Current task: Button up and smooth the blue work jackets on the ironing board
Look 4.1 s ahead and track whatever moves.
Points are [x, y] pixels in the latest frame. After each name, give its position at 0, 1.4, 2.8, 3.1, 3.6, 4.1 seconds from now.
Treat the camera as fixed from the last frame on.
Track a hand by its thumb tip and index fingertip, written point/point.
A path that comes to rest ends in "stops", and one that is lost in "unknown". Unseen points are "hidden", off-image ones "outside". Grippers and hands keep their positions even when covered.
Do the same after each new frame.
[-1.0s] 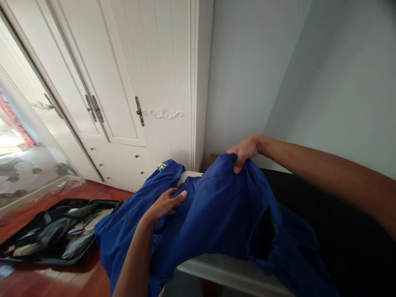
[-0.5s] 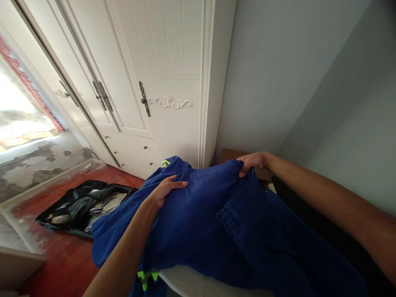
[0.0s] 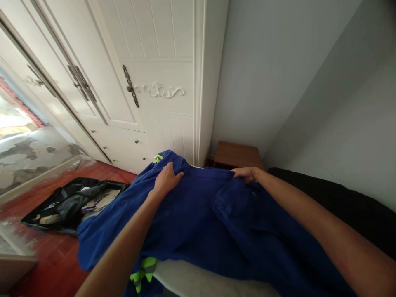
plain blue work garment: [207, 219] [217, 235] [219, 226] [217, 226] [226, 225] [232, 224]
left hand: [183, 173]/[175, 166] [130, 245]/[126, 228] [181, 166]/[181, 166] [181, 167]/[179, 168] [218, 201]/[213, 187] [216, 200]/[212, 187]
right hand: [231, 183]/[223, 180] [323, 224]/[320, 212] [256, 185]/[255, 188] [256, 185]/[256, 185] [301, 211]/[310, 201] [334, 226]/[334, 214]

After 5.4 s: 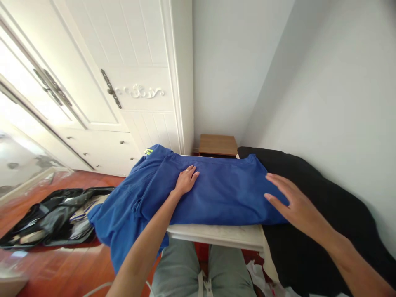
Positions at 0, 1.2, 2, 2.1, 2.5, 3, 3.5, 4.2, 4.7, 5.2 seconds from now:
plain blue work garment: [213, 190] [209, 194] [195, 198] [196, 195] [196, 195] [197, 194] [202, 193] [205, 188] [208, 184] [209, 188]
left hand: [198, 173]/[197, 168] [137, 217]/[133, 207] [120, 208]/[125, 218] [128, 214]/[129, 223] [153, 224]/[156, 234] [160, 221]/[155, 225] [158, 224]/[155, 225] [164, 202]/[161, 195] [157, 188]/[158, 180] [156, 202]/[157, 195]
right hand: [265, 197]/[263, 178] [261, 226]/[251, 203] [258, 218]/[251, 200] [255, 217]/[249, 200] [213, 204]/[210, 185] [193, 170]/[194, 164] [213, 163]/[213, 158] [236, 215]/[228, 213] [229, 210]/[231, 200] [303, 191]/[278, 191]

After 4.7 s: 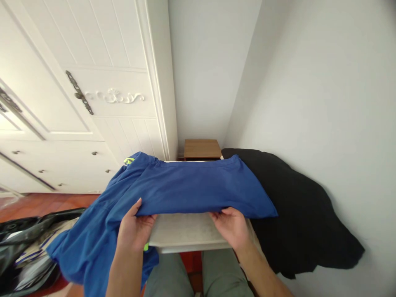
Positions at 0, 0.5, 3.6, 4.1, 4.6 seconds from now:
plain blue work garment: [198, 187] [199, 190] [288, 193] [248, 175] [248, 175]
left hand: [143, 199]/[143, 190] [142, 215]/[142, 208] [229, 140]/[228, 142] [260, 174]/[254, 166] [285, 205]/[277, 183]
right hand: [220, 211]/[221, 200] [280, 182]/[261, 185] unknown

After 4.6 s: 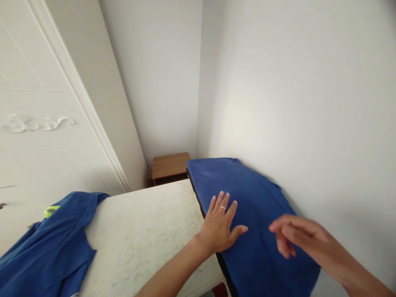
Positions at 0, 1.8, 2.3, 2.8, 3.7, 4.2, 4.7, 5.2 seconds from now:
blue work jacket with neon reflective stripes: [53, 247] [53, 247] [53, 247] outside outside [42, 152] [62, 247] [110, 270]
left hand: [245, 230]/[236, 202] [145, 294]/[150, 269] outside outside unknown
right hand: [281, 227]/[269, 235] [212, 166]/[213, 163] [115, 217]/[92, 217] [77, 219]/[73, 221] unknown

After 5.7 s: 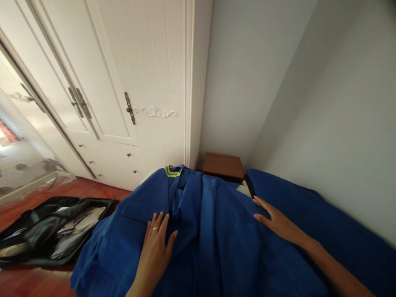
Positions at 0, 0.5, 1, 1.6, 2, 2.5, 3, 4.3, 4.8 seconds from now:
blue work jacket with neon reflective stripes: [192, 231] [192, 231] [178, 242] [191, 252] [196, 262] [192, 252] [188, 248] [185, 265] [185, 268]
left hand: [173, 231]/[169, 215] [174, 260]/[176, 243] [172, 262]/[175, 244] [174, 259]/[174, 243] [175, 258]/[174, 242] [172, 260]/[175, 248] [172, 261]/[175, 247] [171, 266]/[174, 250] outside/[151, 282]
right hand: [255, 214]/[251, 197] [290, 267]/[301, 244] [276, 263]/[288, 254] [274, 269]/[284, 253] [275, 270]/[284, 253] [275, 269]/[283, 253] [276, 271]/[283, 253] [274, 273]/[282, 256] [273, 274]/[281, 256]

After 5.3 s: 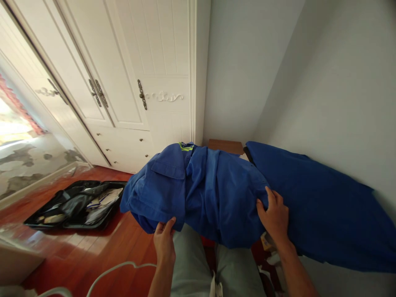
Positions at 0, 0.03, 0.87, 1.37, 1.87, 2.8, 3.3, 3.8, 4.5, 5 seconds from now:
left hand: [174, 218]/[170, 219] [172, 217]/[169, 217] [200, 223]/[198, 217] [193, 218]/[192, 222] [193, 218]/[196, 216] [196, 219]/[193, 218] [196, 220]/[195, 219] [176, 212]/[176, 205] [170, 213]/[172, 207] [191, 217]/[180, 210]
right hand: [259, 198]/[265, 187] [259, 198]/[265, 188] [260, 224]/[260, 216] [244, 202]/[249, 207] [210, 234]/[211, 208] unknown

